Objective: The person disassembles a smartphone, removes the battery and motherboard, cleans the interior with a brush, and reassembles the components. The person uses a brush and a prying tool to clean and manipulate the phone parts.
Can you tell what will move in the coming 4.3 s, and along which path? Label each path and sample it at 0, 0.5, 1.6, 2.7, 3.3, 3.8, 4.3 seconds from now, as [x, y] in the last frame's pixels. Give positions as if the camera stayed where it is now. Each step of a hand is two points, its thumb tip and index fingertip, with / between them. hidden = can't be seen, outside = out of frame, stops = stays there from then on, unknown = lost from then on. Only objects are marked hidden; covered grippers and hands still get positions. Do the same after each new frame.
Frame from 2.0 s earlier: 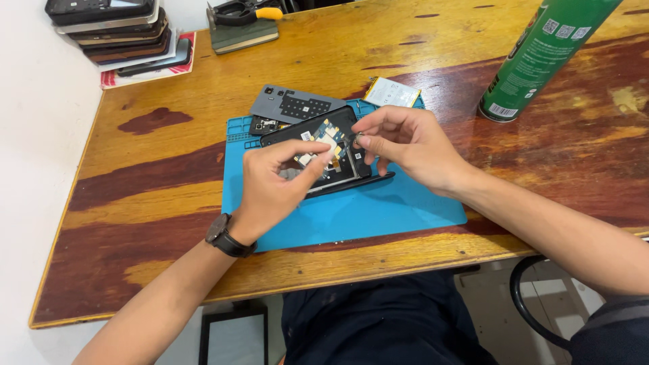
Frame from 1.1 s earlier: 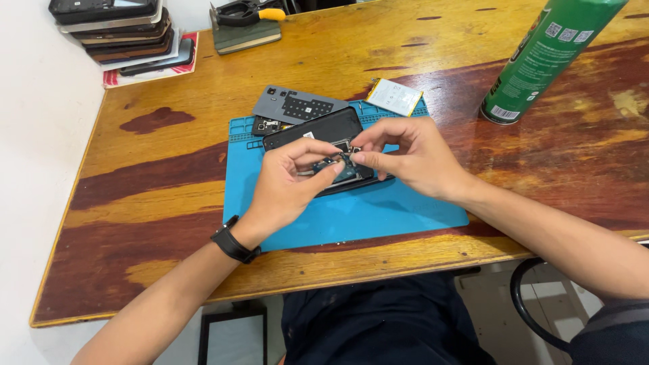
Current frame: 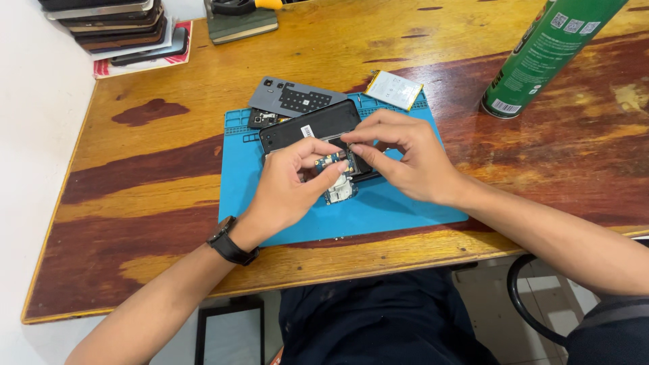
tiny black camera module: [346, 145] [344, 152] [345, 153] [340, 154] [350, 141] [341, 156] [334, 155]
left hand: [342, 169]/[340, 157] [344, 170]/[344, 159] [339, 168]/[343, 160] [338, 166]/[326, 134] [338, 171]/[339, 157] [338, 167]/[322, 157] [335, 164]/[326, 154]
right hand: [358, 151]/[344, 138] [355, 158]/[340, 147] [354, 161]/[340, 144] [351, 167]/[337, 148] [360, 146]/[350, 134] [355, 158]/[350, 151] [350, 168]/[343, 157]

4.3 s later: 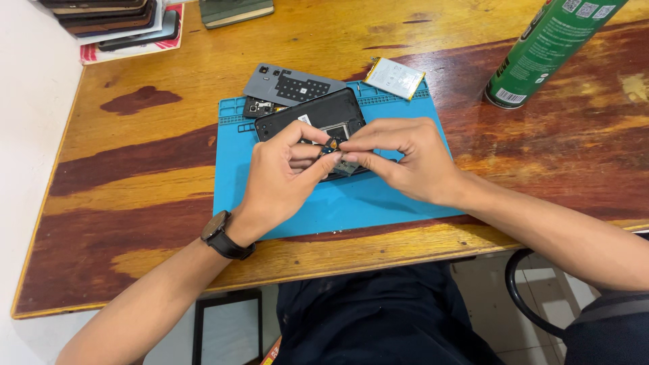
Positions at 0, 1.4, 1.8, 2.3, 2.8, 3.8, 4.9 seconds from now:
phone motherboard: [341, 160] [332, 157] [335, 159] [336, 160] [333, 162] [317, 162] hidden
tiny black camera module: [335, 146] [341, 141] [344, 143] [345, 142] [345, 143] [345, 144] [350, 149]
left hand: [336, 156]/[326, 145] [339, 155]/[338, 139] [337, 154]/[338, 141] [337, 154]/[339, 136] [336, 153]/[339, 137] stops
right hand: [352, 160]/[344, 149] [354, 147]/[351, 142] [354, 150]/[354, 140] [355, 151]/[349, 137] [354, 153]/[348, 140] [356, 152]/[354, 142] [356, 157]/[359, 143]

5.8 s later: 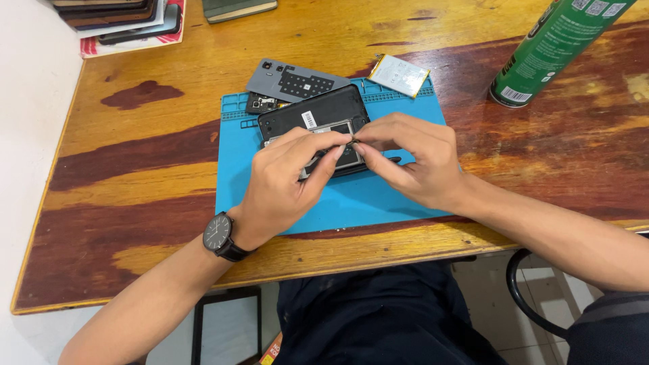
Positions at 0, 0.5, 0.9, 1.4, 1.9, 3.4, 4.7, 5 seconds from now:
phone motherboard: hidden [319, 159] [323, 160] [326, 160] [330, 160] [339, 162] [351, 158] [351, 158]
right hand: [361, 149]/[362, 134] [362, 146]/[362, 134] [361, 150]/[361, 137] [360, 152]/[360, 141] [361, 152]/[361, 142] [360, 149]/[360, 140] [361, 153]/[347, 134] [359, 153]/[349, 134]

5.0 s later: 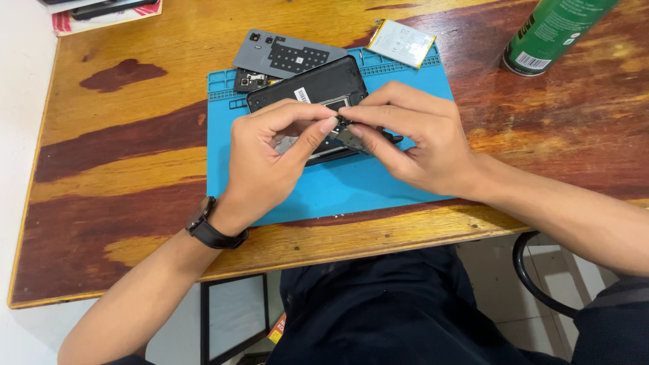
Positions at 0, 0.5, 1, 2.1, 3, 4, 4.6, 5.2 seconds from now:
phone motherboard: [349, 136] [348, 136] [347, 138] [343, 139] [329, 135] [335, 123] [337, 147] [336, 150]
left hand: [330, 126]/[333, 115] [331, 128]/[335, 117] [332, 128]/[334, 120] [327, 126]/[330, 119] [301, 109]/[304, 109] [311, 102]/[308, 105] [328, 121]/[328, 122] [340, 149]/[338, 120]
right hand: [358, 130]/[345, 109] [358, 129]/[347, 110] [356, 132]/[346, 113] [354, 134]/[343, 115] [356, 159]/[355, 140] [385, 112]/[379, 95] [368, 136]/[361, 139] [358, 145]/[357, 151]

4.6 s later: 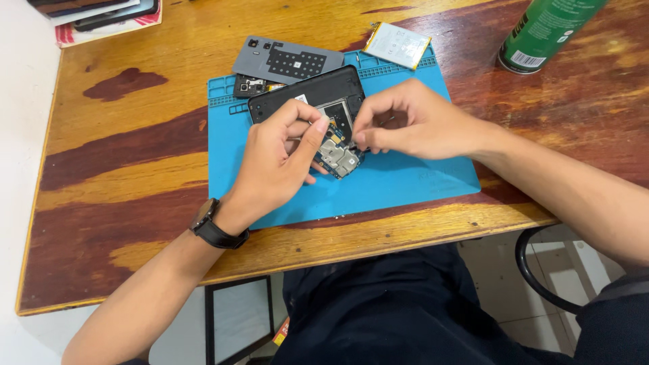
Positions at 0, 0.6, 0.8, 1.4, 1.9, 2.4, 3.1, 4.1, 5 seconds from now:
small component with orange flex cable: [353, 145] [347, 145] [348, 145] [345, 142] [349, 139] [342, 149] [344, 149] [338, 136] [344, 141]
left hand: [325, 125]/[325, 126] [337, 152]/[335, 124] [340, 153]/[334, 123] [332, 142]/[334, 118] [331, 139]/[331, 118] [329, 140]/[337, 120] [336, 146]/[340, 121] [331, 140]/[328, 112] [334, 146]/[332, 120]
right hand: [364, 139]/[358, 142] [355, 149]/[354, 154] [355, 144]/[354, 152] [356, 147]/[351, 147] [357, 143]/[352, 141] [358, 153]/[344, 141] [360, 154]/[347, 143] [349, 142]/[348, 141] [351, 146]/[358, 145]

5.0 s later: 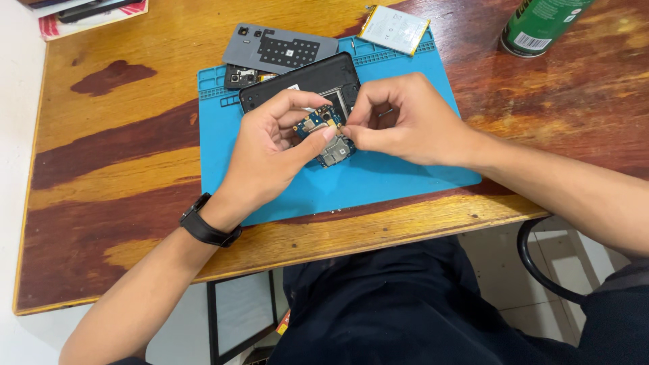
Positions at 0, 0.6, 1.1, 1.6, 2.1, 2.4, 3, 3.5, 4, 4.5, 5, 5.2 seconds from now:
phone motherboard: [327, 137] [322, 128] [325, 129] [328, 133] [328, 126] [329, 133] [245, 62] [249, 38] [289, 98] [325, 101] [319, 93] [291, 101]
small component with orange flex cable: [342, 130] [338, 121] [340, 118] [342, 121] [336, 112] [336, 119] [383, 102] hidden hidden hidden hidden hidden
left hand: [331, 136]/[328, 108] [326, 125]/[320, 97] [328, 127]/[312, 108] [330, 131]/[316, 110] [326, 128]/[324, 109] [330, 130]/[320, 119] [244, 52]/[234, 53] [241, 56]/[242, 47] [279, 109]/[291, 106] [287, 100]/[288, 65] [295, 84]/[302, 75] [272, 81]/[279, 81]
right hand: [349, 135]/[356, 134] [343, 132]/[337, 137] [345, 130]/[339, 124] [348, 134]/[343, 131] [348, 123]/[344, 118] [347, 128]/[345, 126] [387, 94]/[387, 83] [356, 155]/[346, 108] [348, 149]/[337, 77] [345, 136]/[347, 85] [342, 129]/[348, 93] [343, 131]/[339, 94]

